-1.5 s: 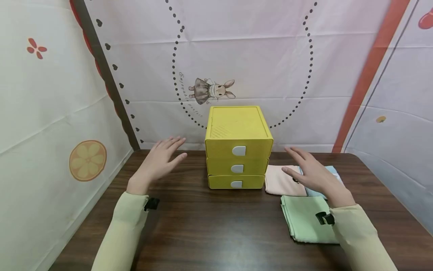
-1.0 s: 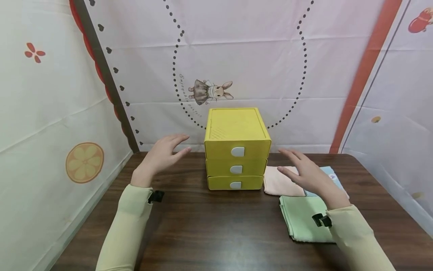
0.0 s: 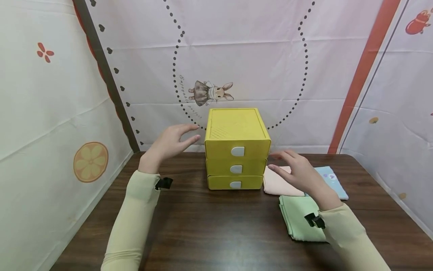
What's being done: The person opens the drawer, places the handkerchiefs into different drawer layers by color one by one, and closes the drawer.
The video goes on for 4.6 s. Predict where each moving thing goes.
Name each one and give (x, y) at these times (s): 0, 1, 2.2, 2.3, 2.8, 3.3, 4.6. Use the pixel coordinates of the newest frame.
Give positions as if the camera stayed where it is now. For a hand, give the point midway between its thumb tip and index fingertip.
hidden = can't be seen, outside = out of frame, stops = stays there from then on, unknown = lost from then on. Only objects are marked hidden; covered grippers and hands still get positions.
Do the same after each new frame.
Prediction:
right hand: (268, 162) (255, 162) (244, 159) (243, 158) (241, 158) stops

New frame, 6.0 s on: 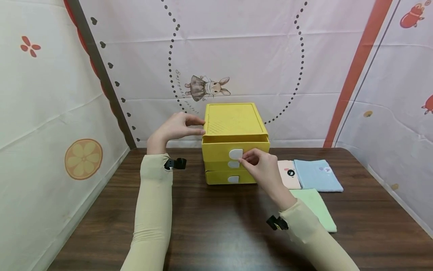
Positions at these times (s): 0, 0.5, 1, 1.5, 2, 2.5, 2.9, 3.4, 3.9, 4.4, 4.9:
yellow drawer with white handle: (236, 151) (236, 155) (237, 158) (237, 163) (239, 167) (240, 170) (240, 173) (241, 176) stops
right hand: (238, 160) (239, 165) (240, 170) (242, 176) (243, 180) (244, 186) (245, 188) (246, 192) stops

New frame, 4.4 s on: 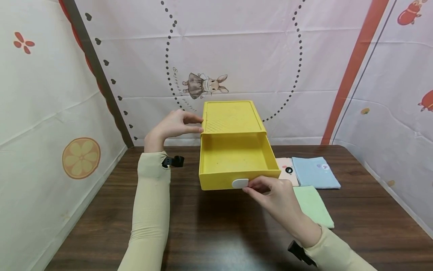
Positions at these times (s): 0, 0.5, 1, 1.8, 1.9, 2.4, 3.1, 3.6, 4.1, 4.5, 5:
right hand: (244, 191) (244, 191) (251, 194) (268, 198) (272, 197) (286, 193) (300, 193) (309, 196) (314, 199) (314, 204) (313, 207)

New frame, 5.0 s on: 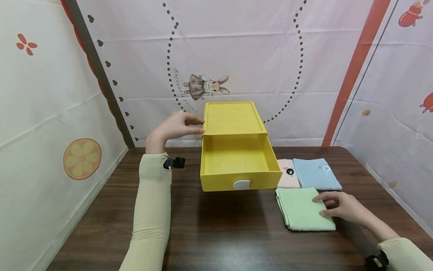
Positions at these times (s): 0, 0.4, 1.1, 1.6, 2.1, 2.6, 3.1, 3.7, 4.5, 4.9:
folded green handkerchief: (304, 209) (305, 209) (304, 208) (302, 206) (305, 205) (309, 204) (313, 200) (315, 193) (320, 178) (322, 172)
right hand: (314, 209) (314, 209) (313, 207) (312, 206) (313, 204) (314, 200) (317, 195) (321, 188) (326, 173) (328, 166)

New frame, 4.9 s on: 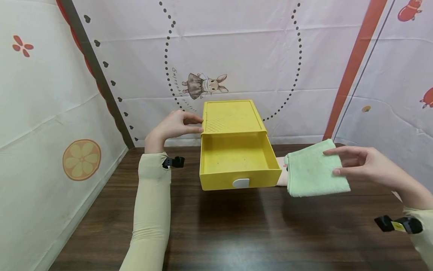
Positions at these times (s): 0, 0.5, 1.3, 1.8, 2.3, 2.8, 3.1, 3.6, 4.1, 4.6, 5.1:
folded green handkerchief: (317, 171) (317, 162) (317, 146) (312, 138) (305, 129) (292, 131) (284, 134) (277, 138) (271, 142) (267, 145) (264, 147)
right hand: (328, 163) (330, 154) (333, 137) (328, 129) (322, 120) (307, 119) (298, 122) (289, 125) (281, 130) (274, 136) (268, 137)

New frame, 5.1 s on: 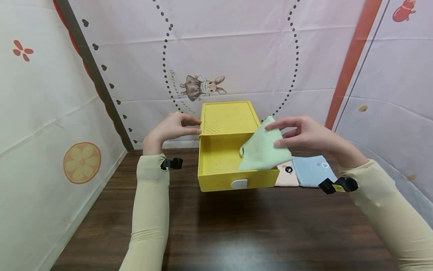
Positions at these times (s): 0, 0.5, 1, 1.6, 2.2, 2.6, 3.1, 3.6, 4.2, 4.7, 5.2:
folded green handkerchief: (265, 148) (264, 150) (260, 150) (260, 150) (253, 152) (248, 153) (244, 154) (242, 156) (242, 157) (240, 157) (239, 159)
right hand: (269, 138) (266, 140) (262, 141) (262, 145) (254, 144) (250, 145) (246, 148) (246, 151) (249, 153) stops

